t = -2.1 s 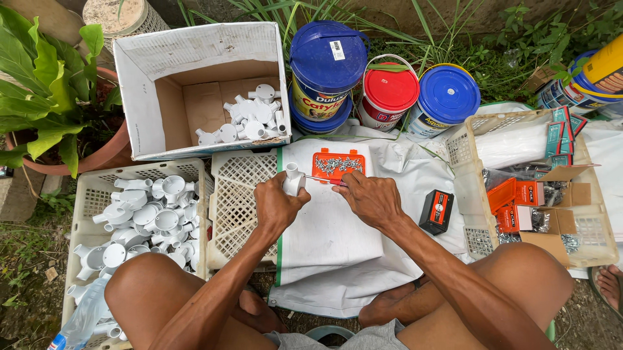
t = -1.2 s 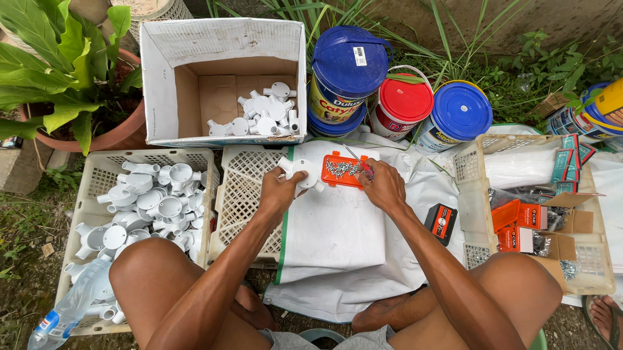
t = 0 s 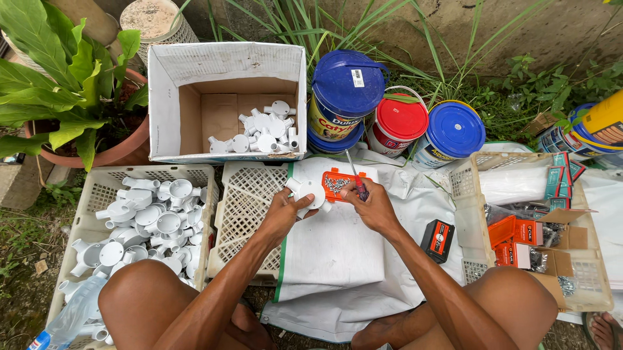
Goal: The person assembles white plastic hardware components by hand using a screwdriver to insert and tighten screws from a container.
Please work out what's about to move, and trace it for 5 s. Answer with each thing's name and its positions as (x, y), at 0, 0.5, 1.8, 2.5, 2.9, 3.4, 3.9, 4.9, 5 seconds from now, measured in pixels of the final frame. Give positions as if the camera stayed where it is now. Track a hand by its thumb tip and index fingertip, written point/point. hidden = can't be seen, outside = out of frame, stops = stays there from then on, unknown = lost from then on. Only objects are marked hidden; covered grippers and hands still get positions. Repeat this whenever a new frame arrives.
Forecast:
white plastic junction box with lid: (309, 194) (323, 195) (319, 195) (321, 195) (322, 195) (315, 193) (306, 188) (305, 192) (305, 194)
red and purple screwdriver: (358, 182) (339, 204) (336, 205) (333, 207) (334, 207) (339, 193) (348, 203) (338, 210) (338, 213)
left hand: (317, 194)/(309, 186) (329, 201)/(322, 187) (327, 202)/(320, 188) (328, 203)/(321, 190) (328, 203)/(321, 190) (323, 198)/(314, 184) (314, 200)/(300, 180) (313, 199)/(301, 184) (313, 202)/(301, 186)
right hand: (344, 191)/(345, 189) (333, 211)/(334, 208) (333, 209)/(330, 203) (331, 209)/(328, 207) (332, 209)/(328, 206) (336, 200)/(343, 203) (352, 206)/(352, 201) (342, 212)/(348, 210) (344, 211)/(351, 217)

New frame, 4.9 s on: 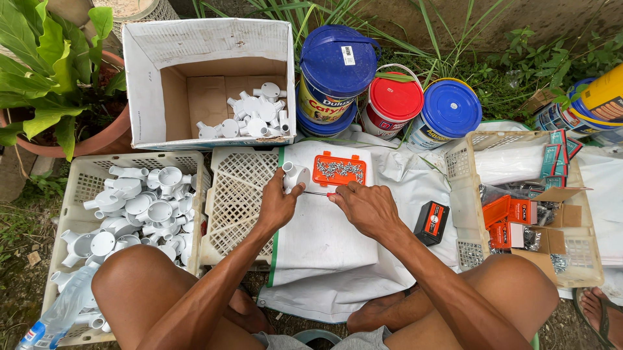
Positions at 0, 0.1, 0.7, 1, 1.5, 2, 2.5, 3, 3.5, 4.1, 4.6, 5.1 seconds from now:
right hand: (333, 197)/(340, 194) (335, 196)/(343, 201) (328, 200)/(336, 195) (329, 203)/(338, 220) (331, 198)/(337, 190) (333, 210)/(344, 203) (331, 202)/(340, 202) (333, 202)/(343, 195) (326, 194)/(334, 212) (327, 196)/(332, 186) (328, 198)/(336, 210) (327, 197)/(335, 189)

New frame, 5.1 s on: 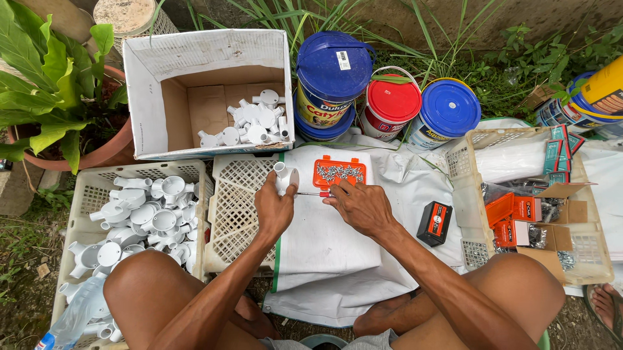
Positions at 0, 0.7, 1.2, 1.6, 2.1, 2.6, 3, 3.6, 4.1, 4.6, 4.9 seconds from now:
right hand: (326, 199)/(334, 191) (330, 196)/(334, 185) (327, 198)/(334, 209) (328, 196)/(330, 186) (322, 199)/(329, 196) (332, 197)/(337, 190) (324, 200)/(336, 197) (338, 199)/(341, 188) (325, 202)/(333, 194) (326, 199)/(334, 202) (323, 194)/(326, 185)

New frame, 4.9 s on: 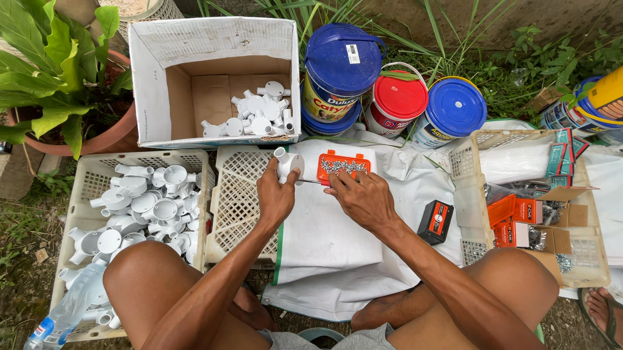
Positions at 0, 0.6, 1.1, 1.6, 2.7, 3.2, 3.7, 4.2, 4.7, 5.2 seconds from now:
white plastic junction box with lid: (288, 163) (293, 169) (296, 171) (294, 159) (267, 108) (273, 102) (266, 114) stops
red and purple screwdriver: (325, 183) (329, 189) (330, 192) (335, 185) (327, 212) (328, 214) (328, 214) (324, 210) (329, 201) (329, 201)
left hand: (296, 170)/(285, 158) (302, 176)/(292, 163) (303, 178)/(293, 165) (300, 169)/(290, 153) (261, 105)/(254, 102) (269, 102)/(258, 103) (259, 102)/(260, 100) (248, 127)/(247, 137) (174, 186)/(172, 188) (159, 238)/(152, 230)
right hand: (328, 187)/(332, 179) (331, 190)/(336, 188) (333, 191)/(338, 191) (339, 187)/(344, 186) (333, 217)/(334, 208) (332, 222)/(336, 215) (333, 222)/(337, 215) (327, 220)/(332, 198) (319, 230)/(339, 231) (308, 310)/(318, 293)

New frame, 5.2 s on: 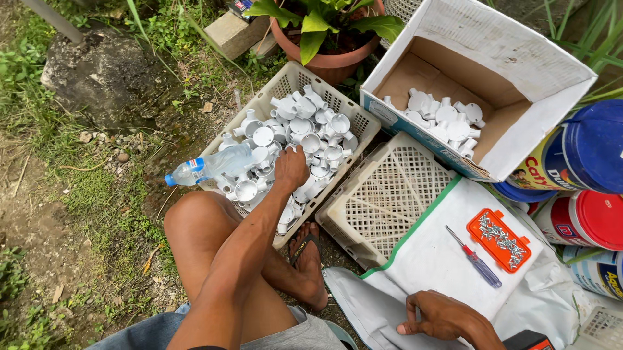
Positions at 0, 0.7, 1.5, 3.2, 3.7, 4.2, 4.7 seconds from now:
white three-way junction box body: hidden hidden (386, 177) (447, 250) stops
left hand: (299, 164)/(298, 154) (295, 172)/(296, 168) (385, 158)/(388, 164) (308, 166)/(304, 166) (304, 187)/(308, 172) (301, 184)/(307, 180) (331, 168)/(329, 174)
right hand: (398, 331)/(418, 326) (390, 321)/(402, 314) (437, 271)/(440, 271) (449, 312)/(475, 333) unknown

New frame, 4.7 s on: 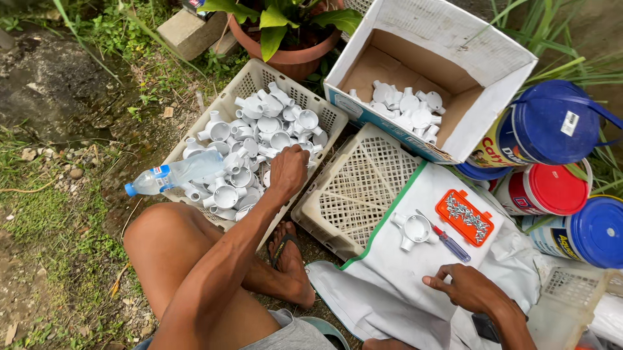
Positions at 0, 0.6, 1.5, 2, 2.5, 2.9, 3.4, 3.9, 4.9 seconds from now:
white three-way junction box body: (415, 229) (415, 229) (419, 229) (429, 227) (434, 231) (436, 231) (436, 229) stops
round white plastic lid: hidden (455, 221) (444, 231) (451, 230) stops
left hand: (299, 162)/(298, 169) (442, 218)/(441, 222) (430, 250)/(433, 219) (444, 247)/(442, 211) (441, 240)/(442, 210) (443, 239)/(443, 210) (440, 233)/(440, 208) (444, 231)/(441, 208) (447, 231)/(446, 207)
right hand: (423, 278)/(437, 293) (468, 227)/(462, 221) (451, 242)/(458, 227) (459, 244)/(467, 227) (454, 243)/(463, 228) (455, 243)/(464, 227) (453, 241)/(462, 228) (448, 242)/(464, 225) (443, 239)/(470, 225)

